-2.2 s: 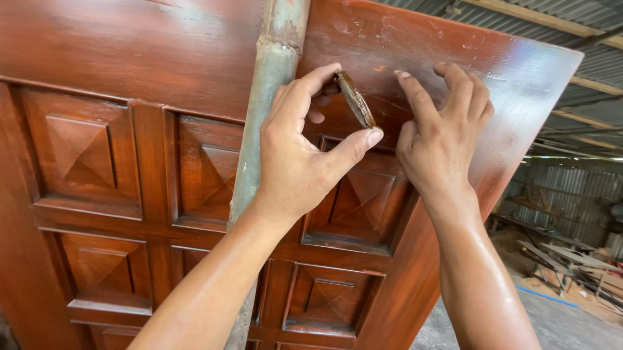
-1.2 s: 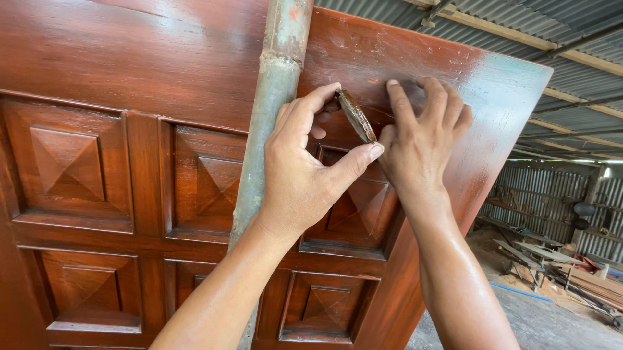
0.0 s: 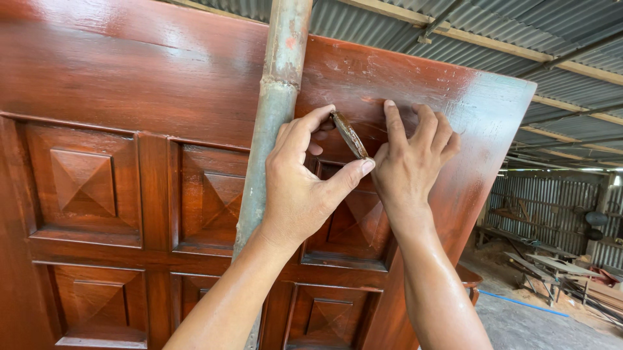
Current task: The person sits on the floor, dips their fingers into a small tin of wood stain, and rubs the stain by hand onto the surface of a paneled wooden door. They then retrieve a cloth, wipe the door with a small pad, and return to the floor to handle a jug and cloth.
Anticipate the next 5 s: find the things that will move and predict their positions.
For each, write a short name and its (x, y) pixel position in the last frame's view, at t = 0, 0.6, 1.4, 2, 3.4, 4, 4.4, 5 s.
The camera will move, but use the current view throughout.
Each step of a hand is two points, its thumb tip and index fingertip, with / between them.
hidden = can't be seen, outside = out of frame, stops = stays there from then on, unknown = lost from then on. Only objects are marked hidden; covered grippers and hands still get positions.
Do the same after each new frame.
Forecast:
small round tin of brown wood stain: (349, 135) (351, 136) (353, 137) (348, 133) outside outside outside (354, 298)
left hand: (368, 164)/(331, 109) (369, 167)/(334, 111) (370, 167)/(336, 111) (364, 165)/(333, 106) outside/(309, 342) outside outside/(322, 349) (354, 326)/(349, 269)
right hand: (393, 142)/(390, 104) (381, 139)/(383, 104) (378, 150)/(416, 112) (337, 136)/(369, 99) outside outside outside (421, 349)/(392, 314)

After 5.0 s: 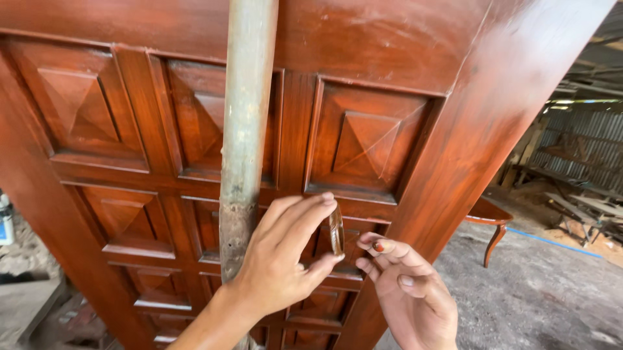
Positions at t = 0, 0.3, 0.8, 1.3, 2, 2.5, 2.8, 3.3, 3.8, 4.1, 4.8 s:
small round tin of brown wood stain: (336, 229) (346, 137) (330, 137) (325, 135) (324, 134) (325, 134) (325, 135) (324, 135) (325, 135) (322, 133) (323, 139)
left hand: (337, 256)/(330, 199) (344, 173)/(340, 107) (333, 168)/(320, 104) (331, 166)/(314, 100) (330, 166)/(312, 99) (329, 165)/(309, 101) (330, 166)/(311, 100) (330, 167)/(310, 100) (331, 167)/(310, 101) (333, 167)/(312, 98) (324, 174)/(312, 100)
right hand: (407, 283)/(381, 247) (424, 175)/(433, 134) (394, 52)/outside (388, 40)/outside (388, 43)/outside (405, 45)/outside (387, 46)/outside (391, 44)/(399, 3) (412, 39)/outside (413, 45)/(421, 3) (359, 183)/(326, 146)

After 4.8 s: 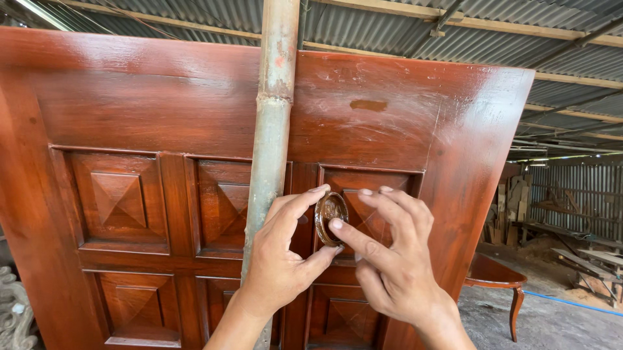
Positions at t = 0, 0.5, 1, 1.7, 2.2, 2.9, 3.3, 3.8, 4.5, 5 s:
right hand: (366, 254)/(335, 224) (404, 239)/(385, 199) (391, 172)/(398, 135) (369, 138)/(387, 104) (358, 137)/(375, 105) (374, 131)/(391, 102) (362, 138)/(374, 110) (365, 130)/(380, 102) (360, 135)/(373, 110) (368, 138)/(381, 112)

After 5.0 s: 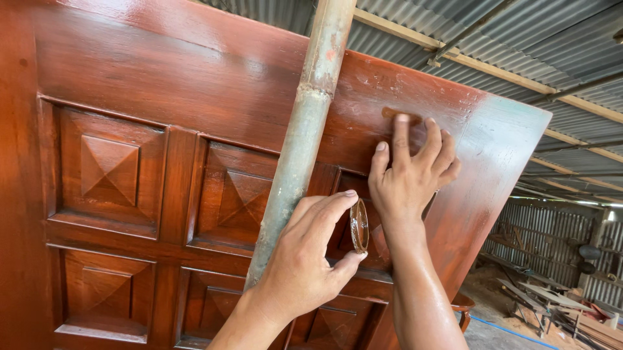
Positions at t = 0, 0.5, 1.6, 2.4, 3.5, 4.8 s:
right hand: (388, 149)/(406, 125) (367, 139)/(389, 114) (377, 142)/(397, 115) (373, 136)/(409, 115) (378, 139)/(405, 116) (368, 136)/(404, 114)

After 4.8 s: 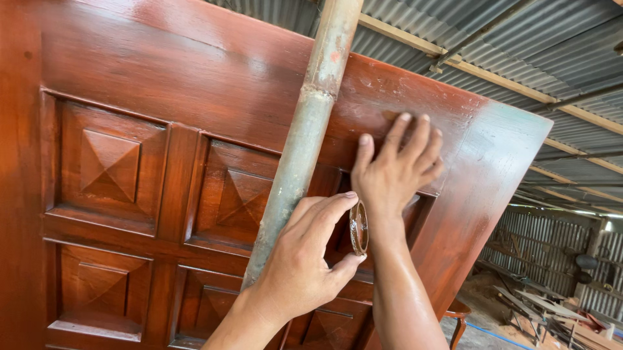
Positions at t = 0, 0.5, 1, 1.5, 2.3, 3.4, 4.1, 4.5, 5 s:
small round tin of brown wood stain: (358, 227) (358, 227) (358, 228) (358, 229) (358, 229) (357, 229) (358, 229) (361, 232) (370, 247)
left hand: (361, 258)/(353, 196) (360, 258)/(352, 195) (359, 258)/(350, 195) (360, 259)/(351, 196) (360, 259)/(351, 196) (359, 258)/(350, 196) (359, 258)/(354, 199) (356, 259)/(361, 206) (369, 276)/(369, 222)
right hand: (370, 137)/(408, 116) (367, 144)/(394, 121) (364, 139)/(405, 118) (395, 143)/(437, 126) (402, 145)/(442, 130) (406, 143)/(438, 127) (377, 169)/(400, 142) (393, 269)/(411, 243) (410, 293)/(424, 264)

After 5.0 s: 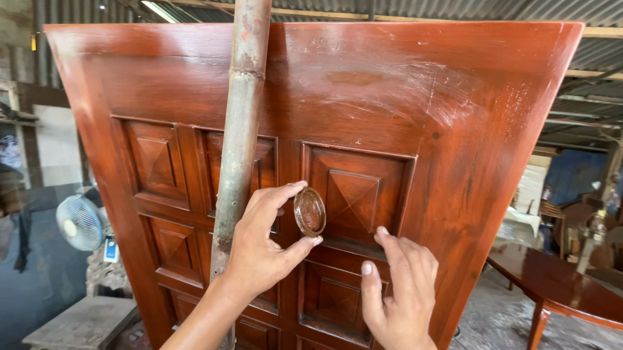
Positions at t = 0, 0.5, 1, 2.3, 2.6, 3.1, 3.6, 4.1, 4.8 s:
small round tin of brown wood stain: (310, 211) (297, 188) (291, 185) (281, 186) stops
left hand: (316, 241)/(300, 184) (299, 213)/(287, 163) (293, 212)/(281, 160) (289, 215)/(266, 158) (289, 214)/(267, 158) (290, 213)/(269, 157) stops
right hand: (370, 262)/(382, 230) (376, 216)/(386, 204) (357, 125)/(390, 89) (325, 106)/(351, 75) (371, 105)/(393, 78) (372, 106)/(393, 79) (368, 111)/(393, 82) (373, 108)/(394, 81) (363, 111)/(396, 88)

